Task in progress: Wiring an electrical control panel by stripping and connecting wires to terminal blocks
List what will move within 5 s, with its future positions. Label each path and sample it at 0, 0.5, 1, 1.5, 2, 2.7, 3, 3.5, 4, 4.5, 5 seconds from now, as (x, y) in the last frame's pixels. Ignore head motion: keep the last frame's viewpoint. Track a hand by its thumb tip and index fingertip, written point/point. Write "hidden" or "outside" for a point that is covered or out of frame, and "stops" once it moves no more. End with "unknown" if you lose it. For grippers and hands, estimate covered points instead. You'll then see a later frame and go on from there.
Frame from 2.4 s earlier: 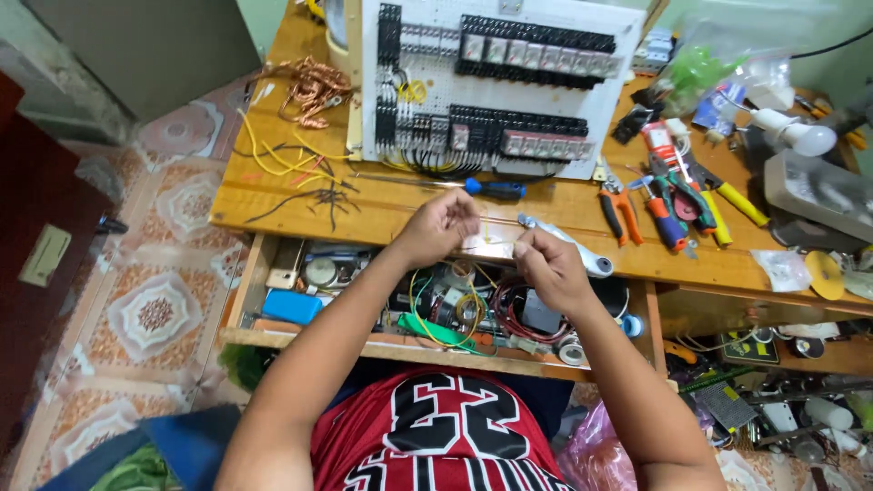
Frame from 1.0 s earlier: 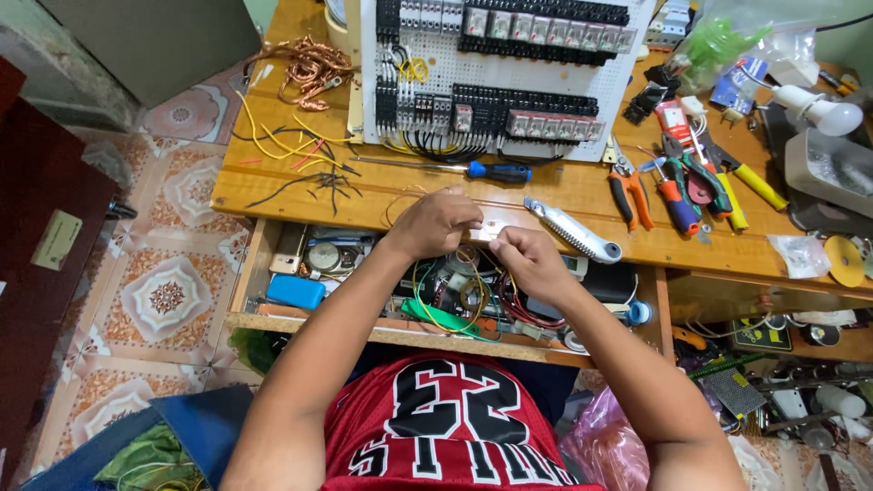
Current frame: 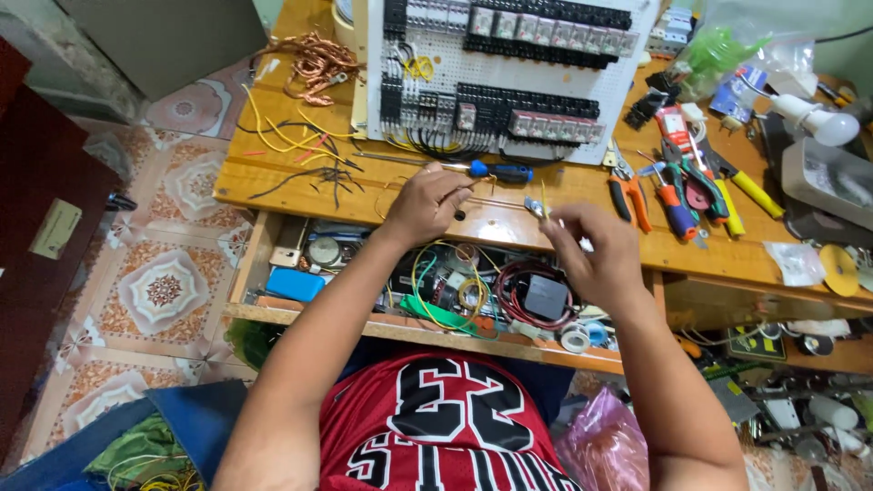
thin copper wire: (402, 188) (393, 194) (443, 196) (510, 199) (430, 196) (439, 195) (450, 197) (445, 184) (482, 154) (479, 190) (474, 191)
left hand: (471, 190)/(473, 187) (466, 204)/(458, 204) (478, 185)/(475, 186) (509, 202)/(503, 195) (529, 200)/(524, 202) (538, 195)/(523, 207) (556, 199)/(533, 219) (564, 195)/(541, 212) (500, 158)/(493, 154) (491, 189)/(486, 188) (481, 178)/(471, 179)
right hand: (544, 223)/(548, 214) (316, 133)/(321, 129) (466, 149)/(455, 148) (522, 200)/(518, 193) (529, 192)/(530, 184) (537, 190)/(533, 191) (551, 184)/(548, 194) (566, 159)/(563, 166) (492, 180)/(500, 171) (481, 208)/(491, 221) (478, 198)/(482, 213)

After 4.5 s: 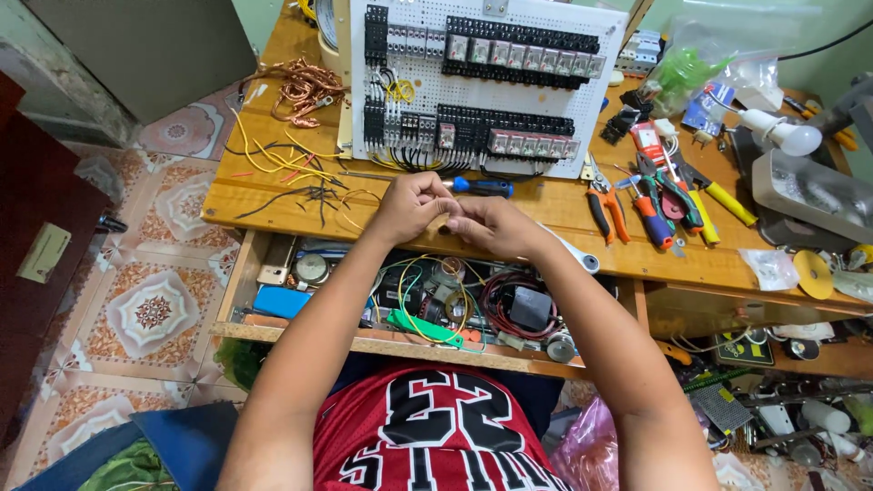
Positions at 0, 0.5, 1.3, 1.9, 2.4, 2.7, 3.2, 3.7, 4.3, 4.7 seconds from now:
left hand: (460, 203)/(455, 203) (452, 193)/(442, 194) (435, 177)/(429, 187) (448, 182)/(437, 186) (449, 182)/(441, 190) stops
right hand: (450, 222)/(461, 234) (449, 212)/(453, 227) (323, 173)/(336, 176) (464, 169)/(460, 160) (462, 214)/(469, 223) (456, 198)/(459, 204) (450, 205)/(453, 216) (450, 216)/(458, 227) (450, 209)/(452, 218) (453, 220)/(460, 230)

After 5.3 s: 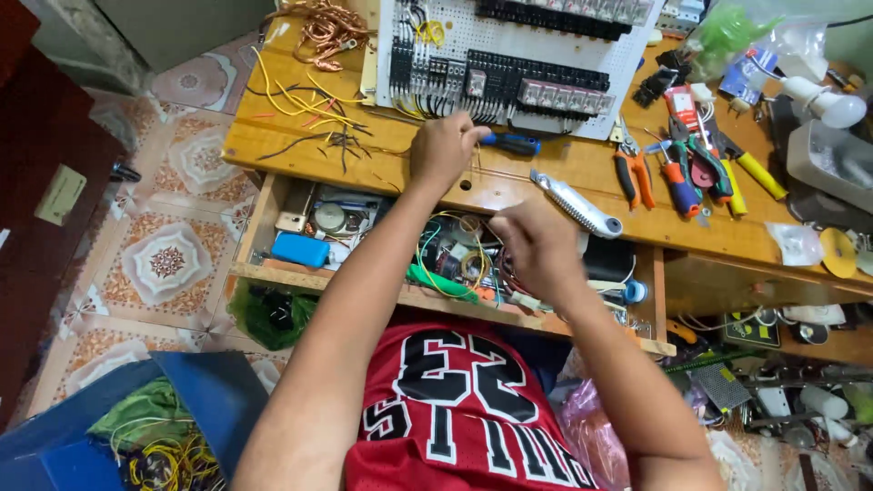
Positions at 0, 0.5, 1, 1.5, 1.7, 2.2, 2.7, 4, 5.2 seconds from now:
thin copper wire: (479, 153) hidden hidden hidden hidden hidden hidden hidden (564, 255)
yellow wire insulation piece: (484, 213) (335, 114) hidden hidden hidden hidden hidden hidden hidden
left hand: (487, 129)/(470, 143) (488, 146)/(489, 139) (450, 168)/(482, 139) (336, 246)/(341, 224) (295, 217)/(310, 213) (305, 219)/(302, 225) (313, 230)/(313, 233) (541, 241)/(535, 235) (559, 256)/(558, 250)
right hand: (496, 222)/(498, 224) (346, 102)/(339, 106) (473, 111)/(480, 108) (685, 339)/(673, 322) (664, 337)/(653, 321) (406, 283)/(387, 268) (431, 240)/(436, 240) (727, 360)/(771, 311) (596, 248)/(597, 242)

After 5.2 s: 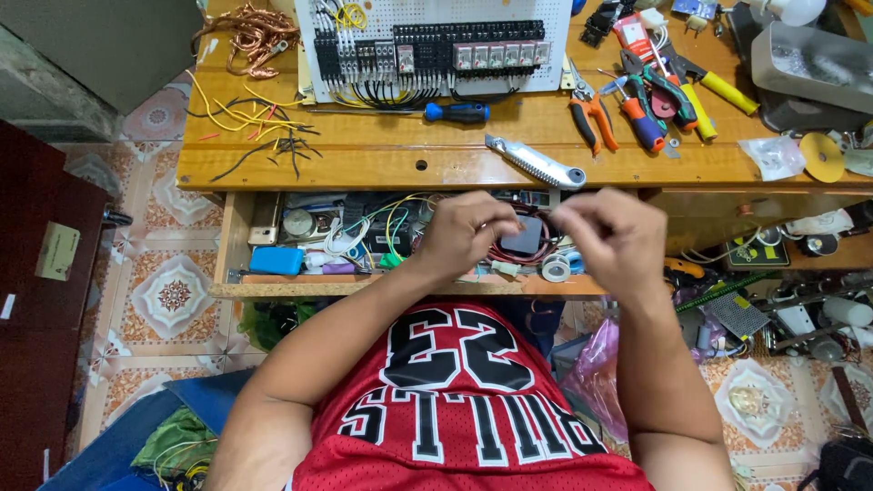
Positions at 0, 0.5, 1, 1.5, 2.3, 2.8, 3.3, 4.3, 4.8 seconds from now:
thin copper wire: (525, 225) (535, 253) (510, 229) (489, 200) (503, 207) (494, 198) (496, 225) (498, 259) (498, 267)
left hand: (521, 227)/(519, 221) (530, 264)/(531, 253) (510, 210)/(513, 209) (484, 177)/(485, 175) (502, 193)/(495, 192) (487, 191)/(486, 187) (495, 220)/(490, 215) (504, 264)/(493, 253) (500, 270)/(493, 261)
right hand: (553, 212)/(554, 206) (558, 216)/(556, 211) (520, 254)/(513, 248) (501, 259)/(488, 246) (492, 252)/(486, 244) (476, 252)/(469, 249) (526, 204)/(526, 202) (509, 214)/(513, 209) (511, 219)/(505, 216)

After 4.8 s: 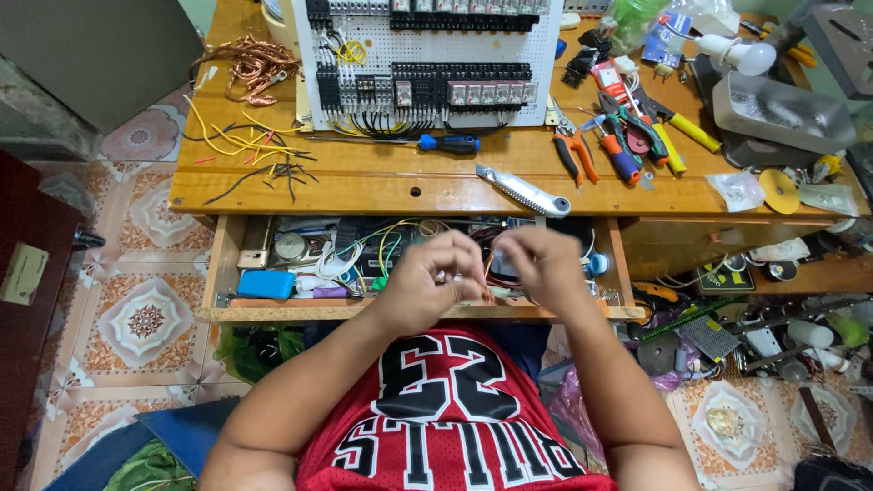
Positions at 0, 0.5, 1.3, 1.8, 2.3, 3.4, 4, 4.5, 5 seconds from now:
thin copper wire: (488, 289) (473, 260) (355, 263) (213, 281) (144, 297) (250, 298) (241, 290) (292, 271) (355, 292)
left hand: (491, 292)/(484, 283) (481, 259)/(476, 256) (356, 269)/(348, 259) (178, 292)/(186, 281) (120, 294)/(129, 292) (247, 310)/(247, 301) (253, 286)/(231, 270) (286, 271)/(280, 256) (352, 296)/(333, 267)
right hand: (499, 243)/(494, 240) (475, 278)/(469, 273) (347, 191)/(349, 187) (245, 255)/(258, 257) (216, 340)/(215, 341) (237, 246)/(245, 243) (277, 313)/(289, 307) (339, 310)/(347, 307) (351, 234)/(345, 225)

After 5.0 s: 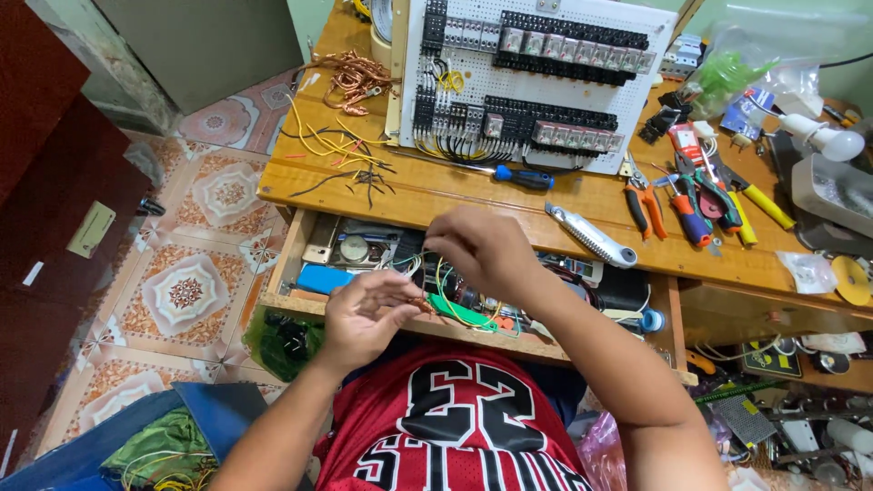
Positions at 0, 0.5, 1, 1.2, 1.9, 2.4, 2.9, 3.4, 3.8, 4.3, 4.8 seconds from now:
thin copper wire: (421, 303) (420, 292) (435, 296) (430, 247) (468, 282) (468, 272) (456, 237) (474, 271) (468, 261) (474, 275) (477, 259)
left hand: (417, 306)/(405, 275) (427, 300)/(412, 285) (431, 303)/(415, 289) (428, 258)/(397, 238) (465, 286)/(458, 269) (465, 273)/(458, 258) (457, 240)/(451, 234) (469, 272)/(471, 275) (477, 273)/(466, 240) (479, 279)/(480, 275) (480, 265)/(472, 250)
right hand: (429, 247)/(425, 237) (426, 255)/(433, 252) (455, 251)/(451, 247) (439, 287)/(435, 282) (474, 247)/(467, 239) (471, 255)/(468, 251) (468, 257)/(463, 252) (475, 260)/(476, 259) (480, 255)/(482, 252) (477, 266)/(476, 266) (484, 252)/(486, 252)

